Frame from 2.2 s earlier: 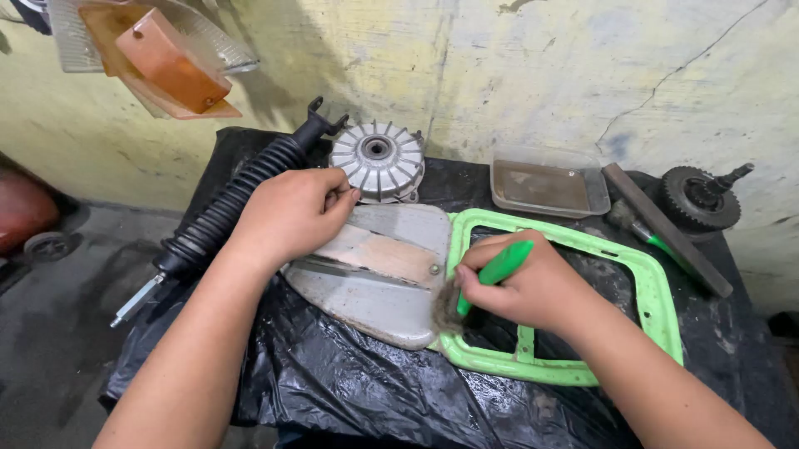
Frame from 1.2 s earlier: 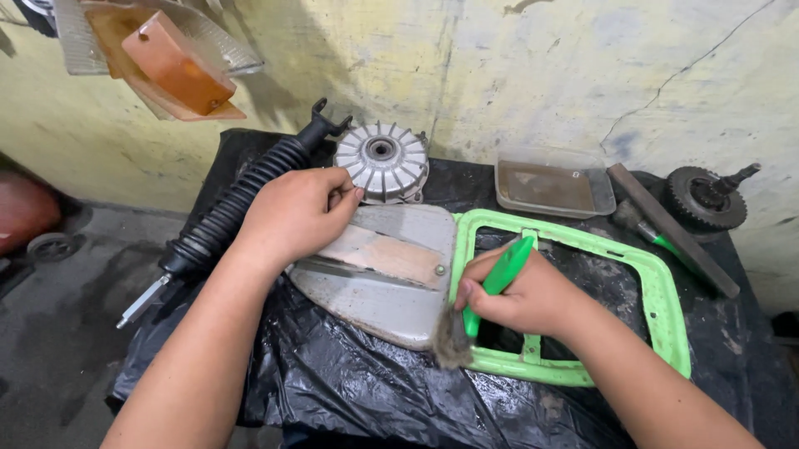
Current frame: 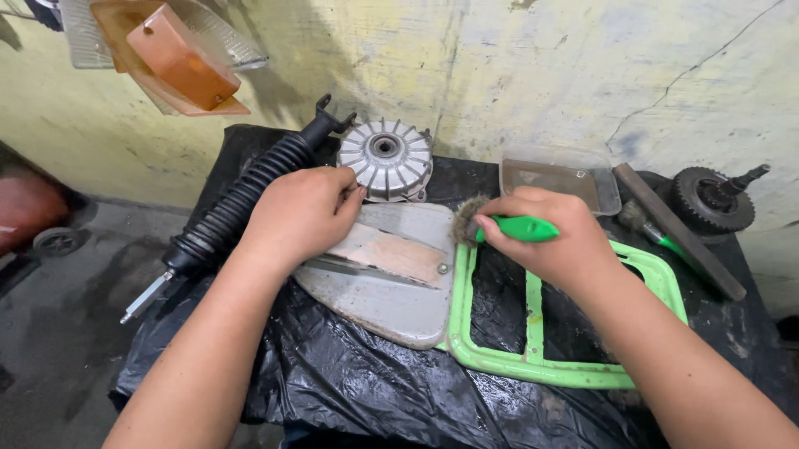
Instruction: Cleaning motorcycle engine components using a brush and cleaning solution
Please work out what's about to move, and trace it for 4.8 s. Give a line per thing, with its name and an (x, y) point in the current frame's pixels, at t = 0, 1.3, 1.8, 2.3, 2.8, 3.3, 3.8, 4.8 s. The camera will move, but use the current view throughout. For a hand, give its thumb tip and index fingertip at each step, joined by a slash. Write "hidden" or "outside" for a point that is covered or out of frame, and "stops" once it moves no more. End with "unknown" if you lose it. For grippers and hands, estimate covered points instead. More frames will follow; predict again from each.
green-handled paintbrush: (497, 228) (519, 216) (517, 243) (521, 241) (516, 253) (515, 248) (492, 272) (496, 284)
left hand: (356, 192)/(345, 207) (364, 208)/(341, 219) (361, 201)/(339, 220) (359, 201)/(337, 220) (362, 203)/(338, 219) (363, 204)/(338, 220) (371, 210)/(352, 216) (374, 208)/(349, 219)
right hand: (483, 220)/(481, 216) (499, 216)/(491, 210) (500, 231)/(490, 238) (507, 228)/(496, 237) (498, 241)/(489, 249) (499, 230)/(487, 240) (466, 275)/(471, 271) (484, 265)/(471, 290)

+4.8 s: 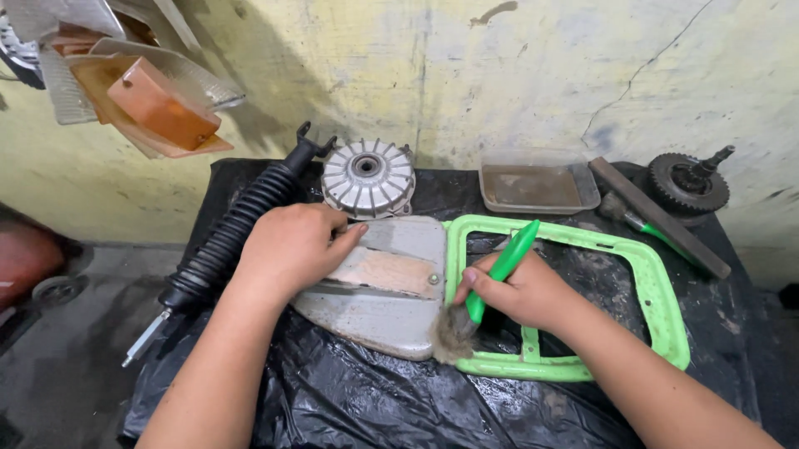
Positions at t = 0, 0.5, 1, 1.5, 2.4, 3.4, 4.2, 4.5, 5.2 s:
green-handled paintbrush: (484, 292) (482, 309) (490, 303) (491, 300) (496, 304) (499, 291) (499, 305) (496, 300) (506, 293)
right hand: (471, 275)/(462, 300) (459, 292)/(463, 316) (466, 283)/(465, 309) (467, 290)/(468, 306) (471, 298)/(468, 309) (465, 284)/(461, 275) (468, 307)/(460, 310) (466, 296)/(465, 299) (476, 293)/(472, 302)

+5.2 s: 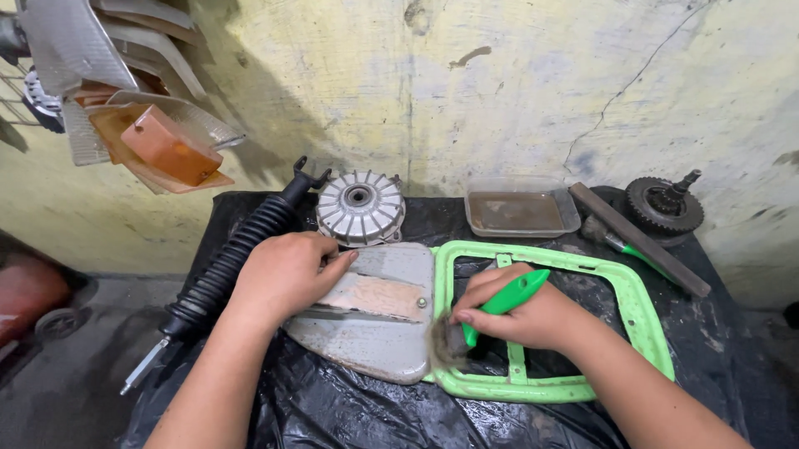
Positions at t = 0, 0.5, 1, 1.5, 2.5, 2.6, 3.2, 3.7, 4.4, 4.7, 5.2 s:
green-handled paintbrush: (487, 312) (490, 299) (490, 292) (489, 290) (492, 298) (491, 296) (481, 309) (531, 250) (533, 235) (519, 245) (527, 240)
right hand: (458, 312)/(455, 322) (463, 290)/(459, 302) (463, 285)/(458, 294) (465, 282)/(461, 288) (464, 289)/(459, 297) (464, 289)/(460, 295) (459, 306)/(453, 307) (501, 241)/(497, 235) (516, 235)/(519, 237) (513, 237)/(527, 251) (514, 235)/(525, 246)

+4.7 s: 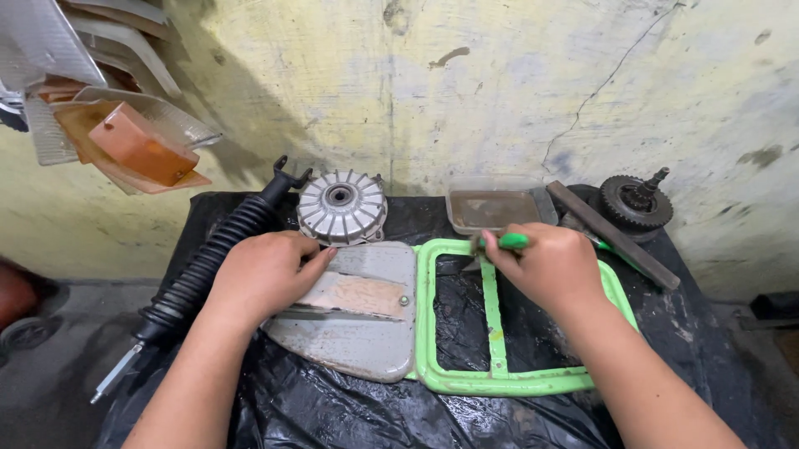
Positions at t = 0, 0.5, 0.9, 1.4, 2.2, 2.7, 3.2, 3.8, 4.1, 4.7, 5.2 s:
green-handled paintbrush: (499, 243) (507, 238) (504, 238) (509, 237) (508, 237) (513, 231) (559, 198) (569, 191) (545, 195) (513, 197) (502, 209)
right hand: (494, 236)/(507, 249) (494, 233)/(506, 244) (491, 238)/(493, 241) (496, 236)/(493, 238) (500, 234)/(508, 237) (500, 228)/(503, 232) (540, 197)/(541, 173) (556, 189)/(554, 183) (548, 196)/(548, 179) (526, 207)/(516, 189) (515, 221)/(505, 202)

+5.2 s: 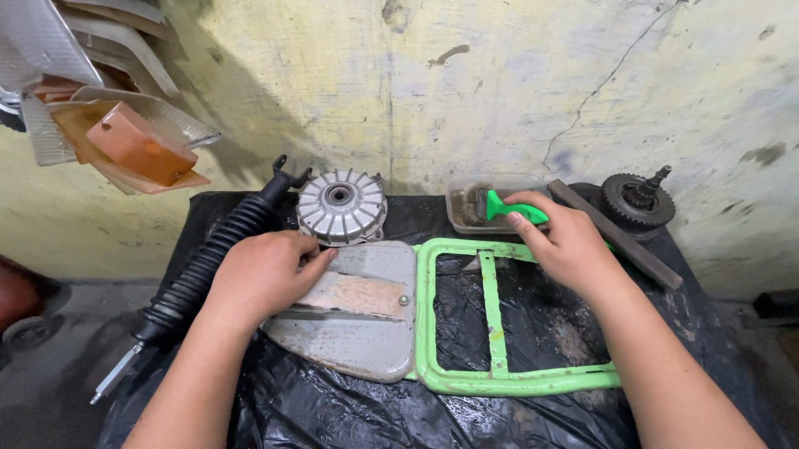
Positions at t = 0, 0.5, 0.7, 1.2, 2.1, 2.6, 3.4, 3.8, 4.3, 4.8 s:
green-handled paintbrush: (503, 208) (502, 215) (512, 214) (551, 185) (582, 137) (534, 179) (545, 154) (577, 132) (573, 129) (542, 184)
right hand: (516, 220)/(506, 201) (507, 234)/(507, 210) (524, 211)/(522, 205) (619, 165)/(562, 171) (664, 163)/(611, 145) (563, 178)/(545, 172) (610, 173)/(569, 159) (637, 168)/(604, 147) (625, 171)/(599, 151) (553, 186)/(543, 175)

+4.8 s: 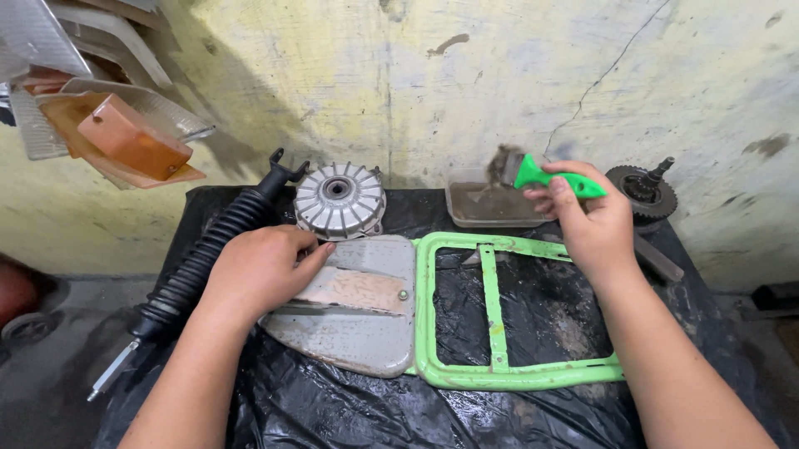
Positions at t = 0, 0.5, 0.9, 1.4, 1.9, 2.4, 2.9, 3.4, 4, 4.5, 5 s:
green-handled paintbrush: (543, 176) (537, 176) (536, 186) (532, 195) (521, 212) (521, 209) (522, 209) (527, 192) (524, 215) (521, 209) (517, 217)
right hand: (554, 178)/(543, 166) (547, 182)/(535, 165) (543, 186)/(528, 178) (544, 191)/(529, 186) (531, 203)/(518, 206) (530, 200)/(518, 206) (534, 199)/(521, 205) (534, 195)/(520, 192) (535, 202)/(525, 214) (533, 199)/(519, 205) (529, 206)/(517, 215)

